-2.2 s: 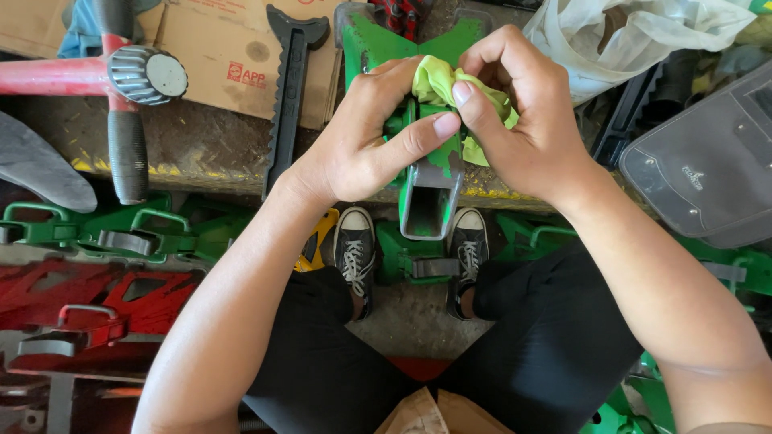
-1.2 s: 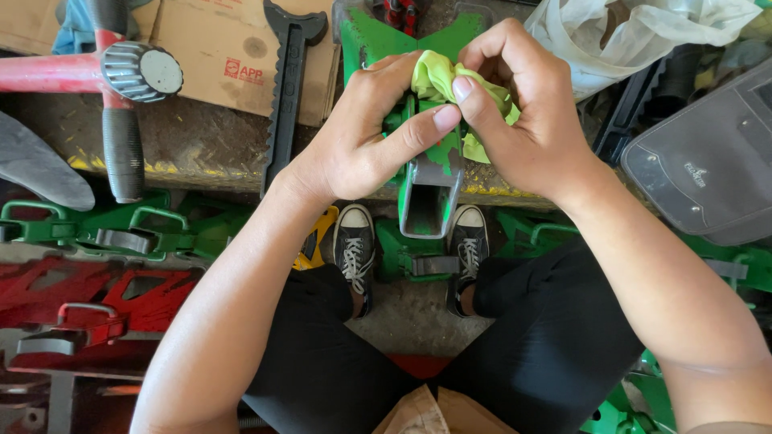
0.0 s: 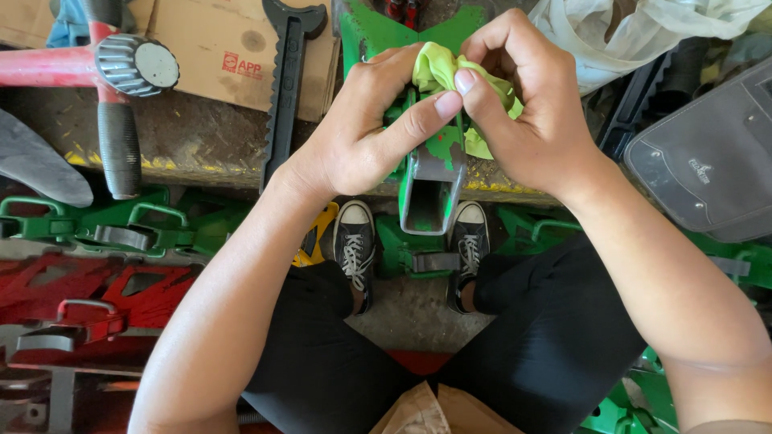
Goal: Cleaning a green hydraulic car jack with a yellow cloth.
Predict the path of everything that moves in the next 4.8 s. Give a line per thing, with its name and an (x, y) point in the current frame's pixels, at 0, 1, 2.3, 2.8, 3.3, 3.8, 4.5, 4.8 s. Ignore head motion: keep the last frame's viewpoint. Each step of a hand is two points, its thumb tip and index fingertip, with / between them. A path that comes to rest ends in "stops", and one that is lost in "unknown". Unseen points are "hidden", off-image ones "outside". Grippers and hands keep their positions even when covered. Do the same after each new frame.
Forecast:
yellow cloth: (464, 83) (464, 83) (464, 83) (464, 83) (463, 98) (469, 98) (460, 114) (462, 114)
left hand: (455, 109)/(442, 98) (456, 108)/(444, 99) (457, 106)/(448, 94) (459, 108)/(449, 94) (460, 118)/(451, 81) (447, 111)/(449, 77) (443, 133)/(452, 68) (455, 116)/(456, 79)
right hand: (461, 77)/(479, 80) (461, 77)/(472, 67) (461, 77)/(471, 68) (464, 78)/(477, 69) (450, 112)/(475, 92) (468, 95)/(468, 76) (440, 198)/(433, 90) (428, 183)/(435, 103)

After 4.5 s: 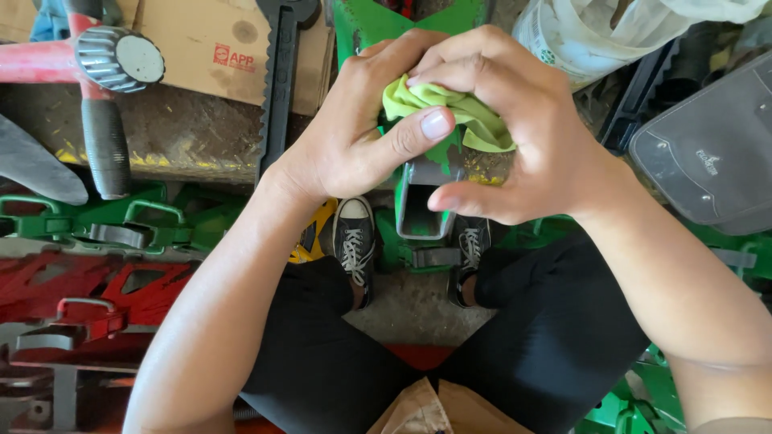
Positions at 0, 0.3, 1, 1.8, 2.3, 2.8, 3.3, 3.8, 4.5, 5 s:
left hand: (438, 130)/(448, 60) (451, 112)/(452, 72) (452, 104)/(452, 71) (443, 105)/(448, 77) (451, 94)/(449, 72) (451, 92)/(451, 72) (442, 95)/(450, 68) stops
right hand: (435, 199)/(427, 84) (424, 182)/(430, 98) (420, 175)/(432, 95) (423, 175)/(437, 100) (424, 178)/(436, 94) (422, 177)/(438, 91) (422, 178)/(438, 93) (422, 177)/(437, 96) (429, 176)/(439, 92) (421, 174)/(441, 95)

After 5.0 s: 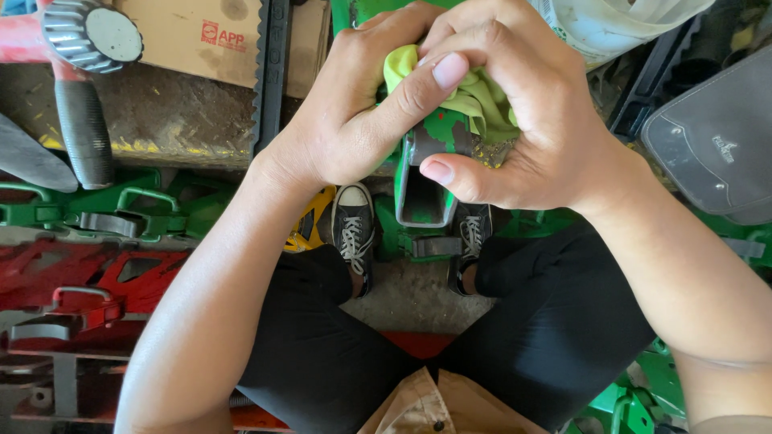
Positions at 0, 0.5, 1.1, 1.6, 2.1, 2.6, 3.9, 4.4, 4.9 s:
yellow cloth: (463, 93) (465, 98) (470, 97) (476, 100) (478, 97) (480, 95) (476, 102) (473, 90) (471, 84)
left hand: (445, 76)/(455, 48) (447, 82)/(459, 46) (427, 33)/(453, 55) (412, 47)/(452, 53) (414, 45)/(446, 68) (417, 44)/(449, 64) (434, 37)/(460, 43) (420, 54)/(455, 52) (425, 50)/(452, 48)
right hand: (423, 164)/(445, 76) (425, 165)/(445, 81) (460, 85)/(456, 87) (460, 104)/(458, 98) (463, 100)/(456, 92) (469, 99)/(455, 87) (455, 101)/(458, 93) (467, 95)/(459, 88) (471, 92)/(458, 84)

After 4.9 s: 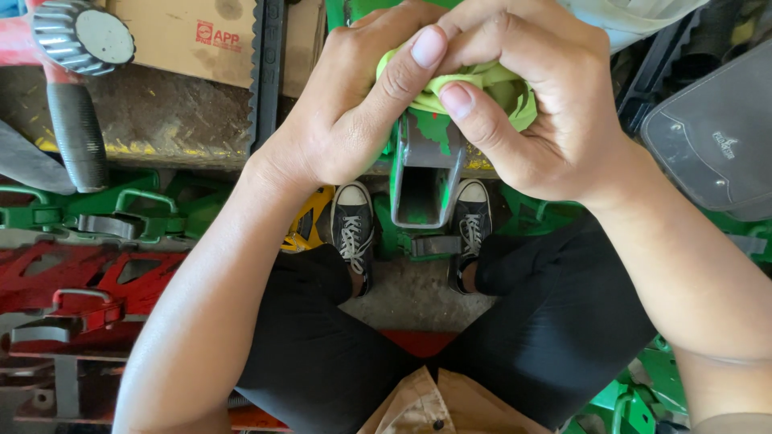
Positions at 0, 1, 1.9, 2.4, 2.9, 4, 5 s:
yellow cloth: (468, 82) (468, 77) (464, 76) (464, 75) (455, 99) (462, 109) (477, 106)
left hand: (419, 48)/(449, 45) (434, 43)/(445, 52) (425, 55)/(456, 57) (424, 53)/(453, 44) (404, 71)/(450, 56) (393, 49)/(453, 50) (399, 37)/(452, 52)
right hand: (468, 90)/(454, 82) (468, 89)/(455, 77) (466, 92)/(463, 79) (455, 83)/(453, 73) (455, 96)/(457, 97) (451, 125)/(456, 111) (488, 81)/(479, 98)

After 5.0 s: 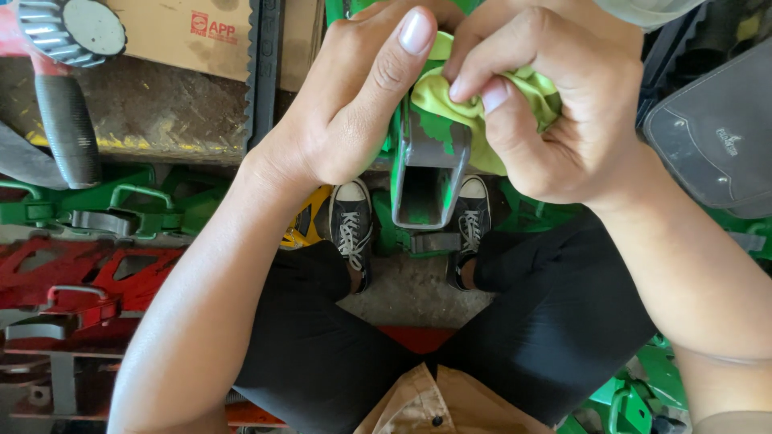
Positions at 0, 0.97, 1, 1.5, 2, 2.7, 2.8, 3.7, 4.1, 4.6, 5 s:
yellow cloth: (480, 101) (475, 96) (475, 97) (475, 96) (476, 94) (483, 101) (482, 81) (485, 77) (475, 95) (478, 77) (476, 70)
left hand: (401, 29)/(455, 45) (410, 44)/(452, 33) (409, 44)/(451, 34) (404, 54)/(426, 55) (412, 44)/(427, 60) (411, 27)/(453, 50) (392, 48)/(445, 27) (451, 164)/(447, 10) (446, 147)/(445, 8) (448, 140)/(445, 10) (449, 118)/(449, 19)
right hand: (492, 76)/(482, 93) (505, 79)/(465, 89) (507, 79)/(467, 91) (509, 73)/(470, 88) (503, 76)/(467, 87) (505, 80)/(476, 103) (496, 73)/(468, 93) (489, 54)/(464, 69) (484, 60)/(451, 70) (452, 84)/(462, 83) (454, 76)/(465, 81)

